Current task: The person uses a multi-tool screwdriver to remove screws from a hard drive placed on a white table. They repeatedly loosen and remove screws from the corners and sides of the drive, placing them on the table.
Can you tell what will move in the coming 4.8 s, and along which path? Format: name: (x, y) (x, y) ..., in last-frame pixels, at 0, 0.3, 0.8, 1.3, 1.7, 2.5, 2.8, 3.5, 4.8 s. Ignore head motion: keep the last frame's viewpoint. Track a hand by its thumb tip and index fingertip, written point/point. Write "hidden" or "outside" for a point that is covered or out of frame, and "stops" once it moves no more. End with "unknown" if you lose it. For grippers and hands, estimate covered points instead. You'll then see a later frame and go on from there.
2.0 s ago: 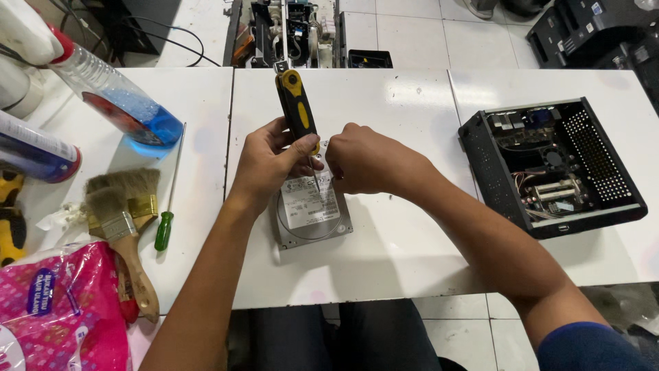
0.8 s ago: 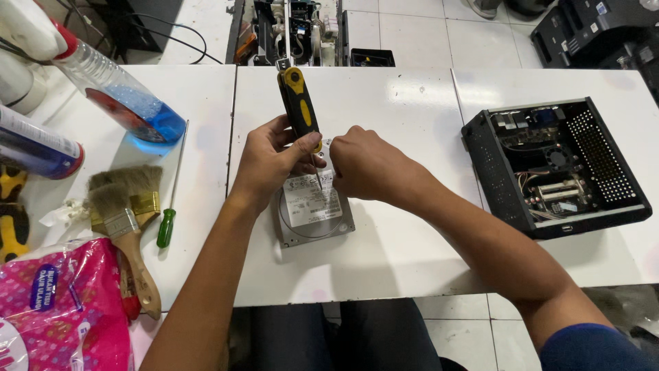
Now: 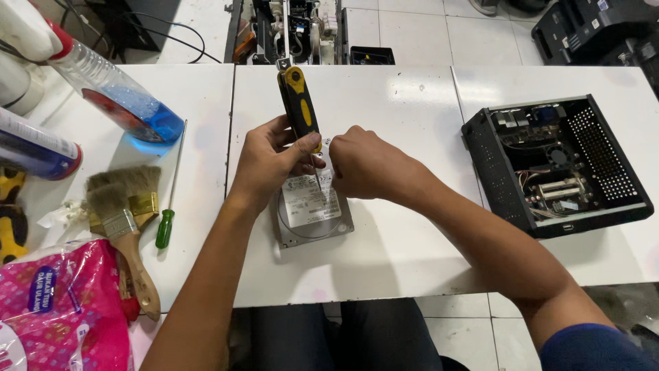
yellow and black folding multi-tool screwdriver: (299, 106) (298, 106) (298, 106) (296, 105) (297, 106) (296, 105) (296, 104) (279, 103) (301, 149)
silver hard drive: (312, 196) (309, 198) (309, 196) (309, 196) (309, 196) (309, 196) (309, 196) (309, 196) (330, 205)
small metal screw: hidden hidden hidden hidden hidden (334, 184) (333, 184) (356, 163) hidden
left hand: (322, 135)/(313, 123) (322, 136)/(313, 123) (320, 135)/(311, 124) (320, 135)/(312, 124) (318, 135)/(311, 125) (318, 134)/(311, 124) (317, 134)/(310, 124) (299, 134)/(298, 114) (295, 181)/(295, 168)
right hand: (344, 172)/(349, 176) (341, 183)/(338, 177) (343, 188)/(336, 178) (344, 183)/(336, 176) (344, 191)/(337, 181) (341, 188)/(340, 180) (340, 185)/(341, 178) (368, 168)/(354, 155) (283, 183)/(287, 153)

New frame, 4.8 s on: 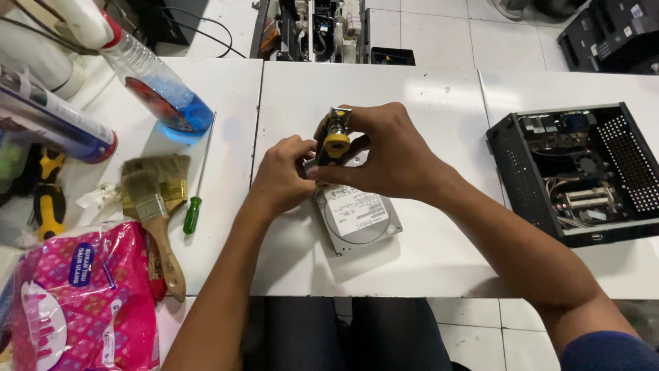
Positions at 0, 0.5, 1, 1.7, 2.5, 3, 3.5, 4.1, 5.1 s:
yellow and black folding multi-tool screwdriver: (333, 142) (337, 143) (337, 144) (329, 156) (309, 156) (358, 165) (310, 146) (310, 154) (313, 163)
left hand: (319, 176)/(319, 163) (330, 177)/(328, 153) (330, 177)/(328, 153) (336, 179)/(341, 128) (349, 145)/(350, 125) (357, 193)/(348, 160) (351, 166)/(312, 109) (358, 181)/(324, 144) (354, 196)/(343, 136)
right hand: (313, 175)/(319, 146) (316, 178)/(324, 146) (314, 178)/(321, 143) (313, 206)/(326, 169) (344, 219)/(334, 171) (342, 219)/(342, 182) (351, 200)/(321, 116) (327, 197)/(323, 125) (310, 183)/(315, 136)

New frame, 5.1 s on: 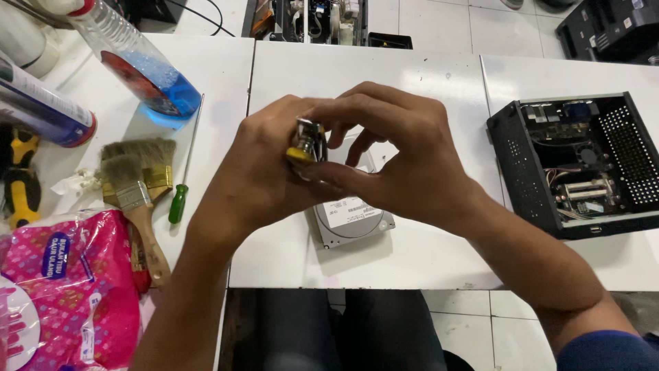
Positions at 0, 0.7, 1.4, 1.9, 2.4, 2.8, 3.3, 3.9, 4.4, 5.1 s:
yellow and black folding multi-tool screwdriver: (308, 147) (322, 135) (307, 158) (317, 134) (317, 145) (334, 141) (301, 133) (308, 134) (295, 133) (259, 114)
left hand: (352, 184)/(341, 118) (325, 181)/(332, 117) (342, 199)/(299, 140) (329, 171)/(339, 120) (351, 179)/(318, 124) (349, 178)/(331, 120) (352, 181)/(318, 130) (338, 170)/(328, 88) (331, 177)/(325, 99) (297, 140)/(276, 84)
right hand: (305, 170)/(311, 117) (326, 153)/(321, 86) (314, 151)/(330, 98) (328, 143)/(326, 90) (306, 170)/(316, 117) (305, 159)/(318, 103) (322, 145)/(321, 94) (310, 168)/(325, 82) (358, 121)/(330, 92) (323, 185)/(331, 194)

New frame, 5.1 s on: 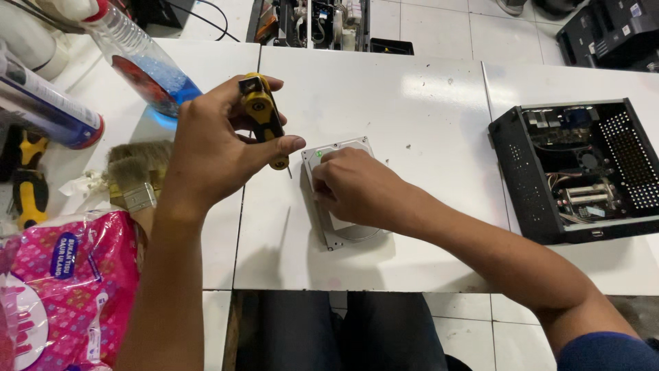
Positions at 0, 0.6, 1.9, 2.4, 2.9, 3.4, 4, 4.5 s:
yellow and black folding multi-tool screwdriver: (265, 120) (263, 116) (272, 98) (324, 115) (373, 95) (365, 94) (361, 95) (353, 93)
silver hard drive: (348, 194) (348, 194) (348, 194) (348, 194) (345, 201) (327, 209) stops
small metal screw: (315, 197) (315, 196) (375, 151) (376, 157) (377, 164) stops
small metal screw: (364, 139) (364, 139) (364, 139) (364, 139) (364, 139) (364, 139) (364, 139) (349, 155)
left hand: (302, 145)/(282, 90) (301, 140)/(281, 90) (312, 122)/(256, 31) (362, 136)/(317, 55) (349, 205)/(339, 144) (331, 219)/(325, 150) stops
right hand: (325, 189)/(333, 198) (324, 189)/(336, 193) (384, 145)/(378, 147) (335, 160)/(318, 97) (348, 135)/(361, 99) (347, 124)/(358, 80) (342, 126)/(353, 75) (329, 125)/(358, 76)

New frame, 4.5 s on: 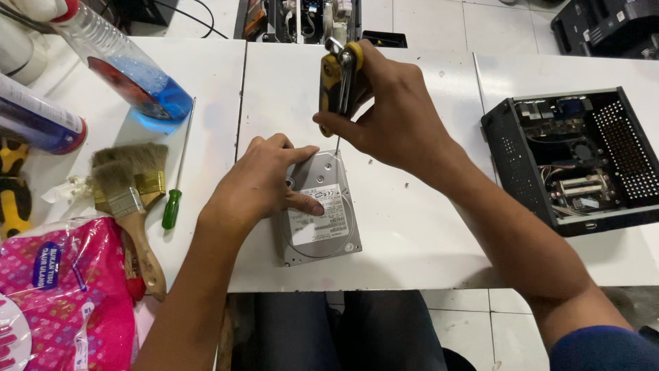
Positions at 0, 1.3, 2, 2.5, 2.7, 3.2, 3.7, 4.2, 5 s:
yellow and black folding multi-tool screwdriver: (338, 89) (329, 104) (341, 107) (358, 105) (357, 108) (365, 110) (350, 109) (355, 104) (347, 109)
left hand: (320, 215)/(317, 149) (379, 118)/(345, 56) (380, 128)/(355, 81) (376, 149)/(364, 73) (395, 143)/(364, 71) (380, 142)/(360, 83) (384, 143)/(359, 85) (388, 137)/(358, 88) (380, 150)/(354, 87)
right hand: (314, 123)/(342, 71) (384, 107)/(361, 66) (354, 136)/(355, 60) (374, 77)/(365, 49) (343, 102)/(359, 60) (340, 110)/(344, 76) (334, 108)/(340, 76) (356, 110)/(358, 52) (369, 109)/(340, 55)

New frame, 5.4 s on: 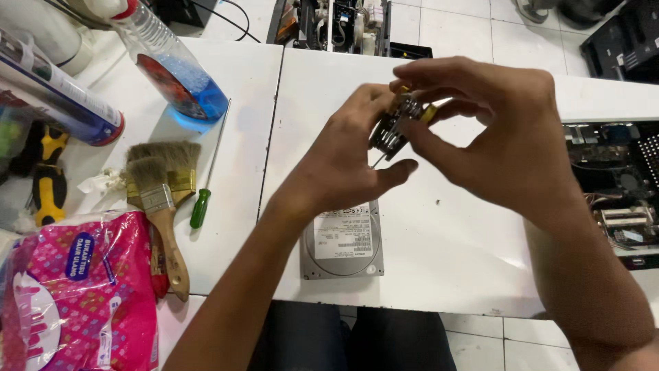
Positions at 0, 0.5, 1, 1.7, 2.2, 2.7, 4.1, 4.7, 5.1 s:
yellow and black folding multi-tool screwdriver: (397, 122) (401, 123) (412, 114) (402, 121) (413, 108) (387, 121) (382, 101) (315, 68) (330, 77)
left hand: (416, 166)/(414, 102) (414, 166)/(408, 134) (405, 156)/(410, 107) (412, 155)/(412, 104) (413, 151)/(394, 104) (421, 144)/(392, 76) (403, 138)/(394, 105) (347, 102)/(331, 92) (357, 117)/(339, 102)
right hand: (401, 123)/(400, 71) (378, 147)/(394, 67) (438, 106)/(409, 59) (388, 130)/(397, 67) (432, 95)/(421, 49) (392, 146)/(384, 86) (411, 88)/(426, 44) (372, 171)/(385, 175) (392, 175)/(401, 179)

